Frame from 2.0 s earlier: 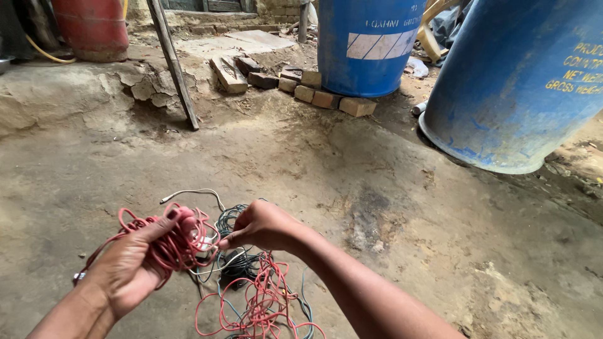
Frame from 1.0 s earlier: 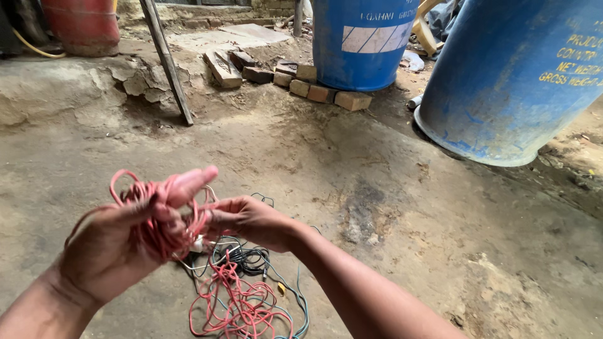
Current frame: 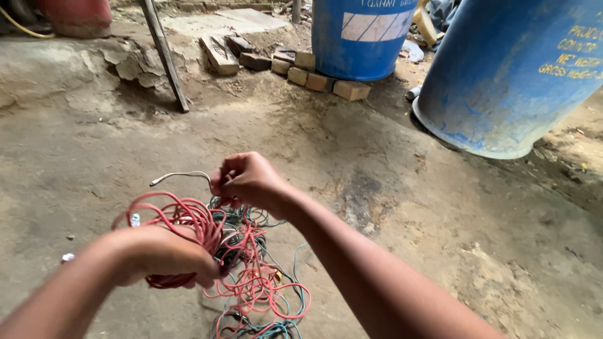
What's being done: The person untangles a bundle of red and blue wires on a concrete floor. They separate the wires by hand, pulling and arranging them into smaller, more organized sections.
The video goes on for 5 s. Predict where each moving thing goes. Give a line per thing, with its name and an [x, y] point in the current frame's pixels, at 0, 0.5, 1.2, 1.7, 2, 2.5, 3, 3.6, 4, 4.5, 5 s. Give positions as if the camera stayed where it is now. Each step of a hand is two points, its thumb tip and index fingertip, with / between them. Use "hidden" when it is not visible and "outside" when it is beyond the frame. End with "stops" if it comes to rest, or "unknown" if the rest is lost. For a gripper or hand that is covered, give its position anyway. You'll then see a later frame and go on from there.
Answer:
long red wire: [191, 230] [168, 192] [35, 210] [100, 174] [81, 165] [154, 180] [171, 215] [156, 169] [188, 171] [126, 191] [178, 137]
left hand: [215, 281]/[208, 280] [216, 198]/[181, 157] [106, 198]/[91, 187] [149, 150]/[117, 139] [130, 134]/[75, 133] [168, 142]/[185, 138] [213, 250]/[214, 245] [159, 125]/[162, 121] [169, 115]/[174, 119] [117, 148]/[118, 149] [147, 67]/[176, 70]
right hand: [215, 191]/[217, 187] [192, 182]/[198, 185] [255, 159]/[257, 160] [196, 218]/[185, 195] [196, 206]/[183, 207] [223, 213]/[226, 214] [208, 196]/[209, 195] [196, 199]/[207, 198] [205, 229]/[218, 220] [225, 205]/[211, 217] [219, 229]/[225, 237]

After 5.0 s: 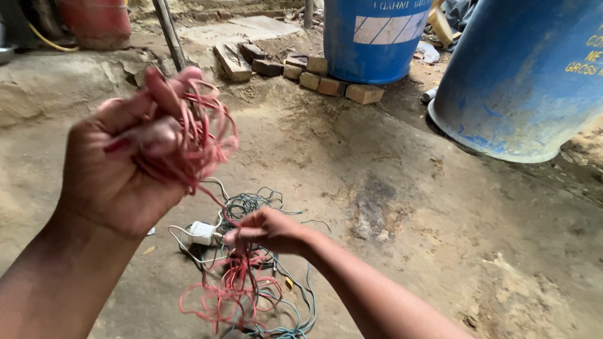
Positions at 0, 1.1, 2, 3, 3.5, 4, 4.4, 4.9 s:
long red wire: [188, 149] [167, 199] [117, 175] [126, 168] [106, 195] [90, 194] [104, 195] [102, 172]
left hand: [154, 83]/[183, 84] [215, 214]/[210, 224] [179, 159]/[159, 159] [184, 178]/[175, 179] [169, 181]/[144, 171] [146, 174]/[123, 172] [155, 169]/[133, 164] [156, 137]/[147, 139]
right hand: [230, 239]/[237, 247] [226, 222]/[226, 219] [254, 241]/[260, 248] [246, 217]/[232, 217] [264, 252]/[267, 246] [305, 257]/[299, 258] [265, 213]/[264, 224] [248, 252]/[238, 235]

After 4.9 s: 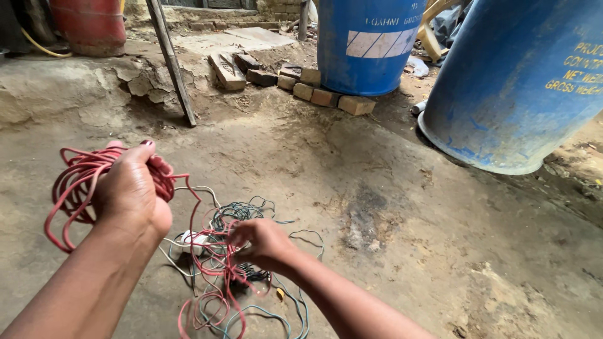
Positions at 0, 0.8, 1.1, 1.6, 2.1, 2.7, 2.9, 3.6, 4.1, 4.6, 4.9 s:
long red wire: [94, 177] [91, 176] [98, 175] [108, 185] [105, 177] [177, 203] [205, 207] [189, 221] [160, 203] [138, 198] [109, 211]
left hand: [151, 143]/[142, 145] [154, 141]/[140, 142] [157, 147]/[139, 147] [165, 166]/[153, 162] [166, 165]/[136, 139] [169, 168]/[188, 152] [190, 172]/[228, 161] [222, 226]/[230, 225] [199, 187]/[179, 171] [185, 182]/[178, 180] [144, 178]/[141, 179]
right hand: [241, 259]/[231, 242] [246, 215]/[252, 221] [257, 174]/[249, 176] [262, 206]/[254, 208] [257, 160]/[257, 165] [258, 210]/[261, 215] [257, 237]/[264, 235] [219, 200]/[225, 214] [224, 238]/[227, 232] [235, 243]/[231, 239] [237, 247]/[238, 244]

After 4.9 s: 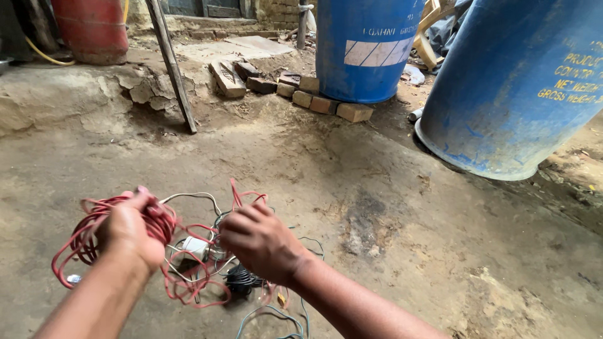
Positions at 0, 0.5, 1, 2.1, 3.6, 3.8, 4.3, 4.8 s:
long red wire: [106, 222] [133, 191] [110, 206] [128, 182] [169, 220] [151, 214] [124, 216] [132, 204]
left hand: [141, 187]/[138, 189] [119, 149]/[117, 155] [99, 167]/[90, 172] [104, 140]/[109, 146] [213, 214]/[213, 205] [197, 210]/[166, 185] [175, 205]/[140, 185] [183, 197]/[153, 175]
right hand: [236, 256]/[236, 253] [233, 262]/[224, 254] [250, 216]/[247, 219] [216, 272]/[212, 277] [229, 237]/[223, 227] [247, 241]/[243, 236] [253, 264]/[243, 253] [221, 286]/[219, 278]

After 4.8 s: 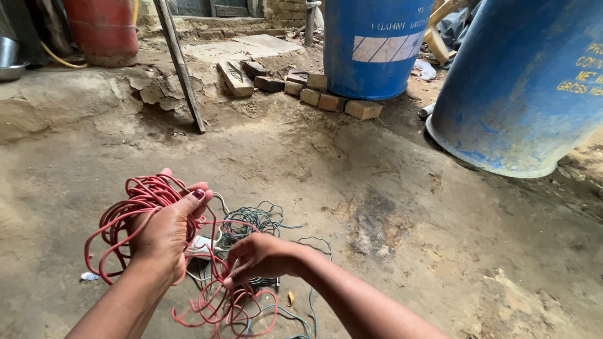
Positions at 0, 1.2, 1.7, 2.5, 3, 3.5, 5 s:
long red wire: [147, 203] [165, 188] [199, 210] [202, 268] [183, 254] [157, 243] [147, 199]
left hand: [195, 196]/[167, 175] [156, 151]/[159, 148] [189, 173]/[211, 164] [220, 271]/[238, 270] [221, 273]/[222, 279] [203, 239]/[213, 230] [178, 179]/[177, 178]
right hand: [232, 285]/[230, 277] [216, 255]/[210, 265] [264, 245]/[272, 254] [249, 258]/[256, 264] [222, 255]/[222, 257] [214, 252]/[214, 256] [211, 280]/[211, 286]

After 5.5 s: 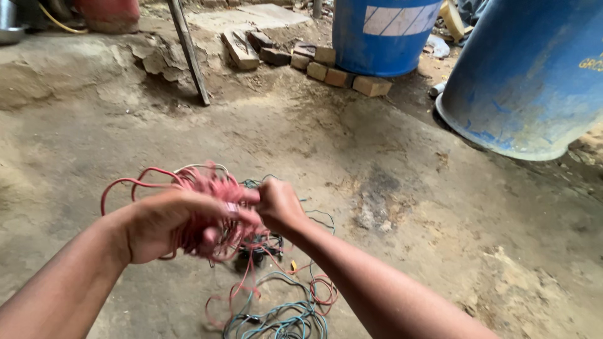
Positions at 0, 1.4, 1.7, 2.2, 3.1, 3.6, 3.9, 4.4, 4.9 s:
long red wire: [209, 205] [136, 179] [160, 186] [151, 171] [157, 182] [144, 149] [132, 160] [144, 150] [208, 226]
left hand: [228, 215]/[245, 208] [182, 184]/[175, 190] [199, 187]/[204, 188] [158, 143]/[154, 139] [148, 148]/[148, 141] [120, 110]/[119, 115] [109, 120]/[106, 126] [119, 102]/[133, 106] [236, 250]/[242, 252]
right hand: [244, 208]/[250, 205] [226, 252]/[225, 249] [199, 218]/[194, 191] [263, 221]/[264, 217] [251, 234]/[248, 233] [248, 282]/[249, 262] [249, 267]/[249, 233] [221, 241]/[219, 248] [243, 215]/[252, 220]

